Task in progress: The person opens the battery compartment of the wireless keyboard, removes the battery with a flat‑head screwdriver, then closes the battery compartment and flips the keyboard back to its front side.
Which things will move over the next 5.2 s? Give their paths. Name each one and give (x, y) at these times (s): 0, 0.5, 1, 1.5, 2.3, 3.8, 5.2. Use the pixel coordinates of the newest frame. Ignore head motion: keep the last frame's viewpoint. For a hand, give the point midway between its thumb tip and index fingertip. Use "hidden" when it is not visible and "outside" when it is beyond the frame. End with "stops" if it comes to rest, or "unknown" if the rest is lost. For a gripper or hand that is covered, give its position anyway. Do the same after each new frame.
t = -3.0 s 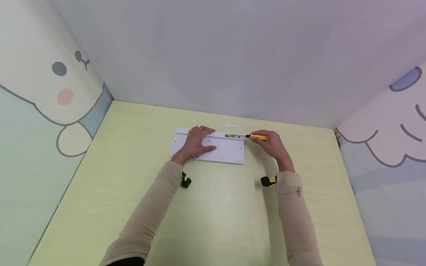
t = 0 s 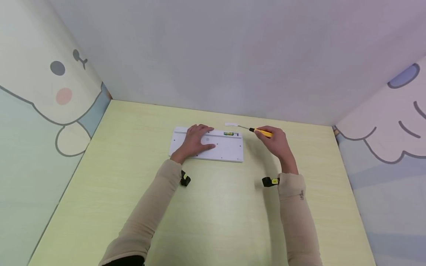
yellow-handled flat-head screwdriver: (256, 131) (260, 131) (263, 139) (262, 143) (261, 145) (257, 153) (257, 153)
right hand: (258, 131) (263, 131) (265, 138) (265, 146) (266, 151) (250, 132) (233, 135)

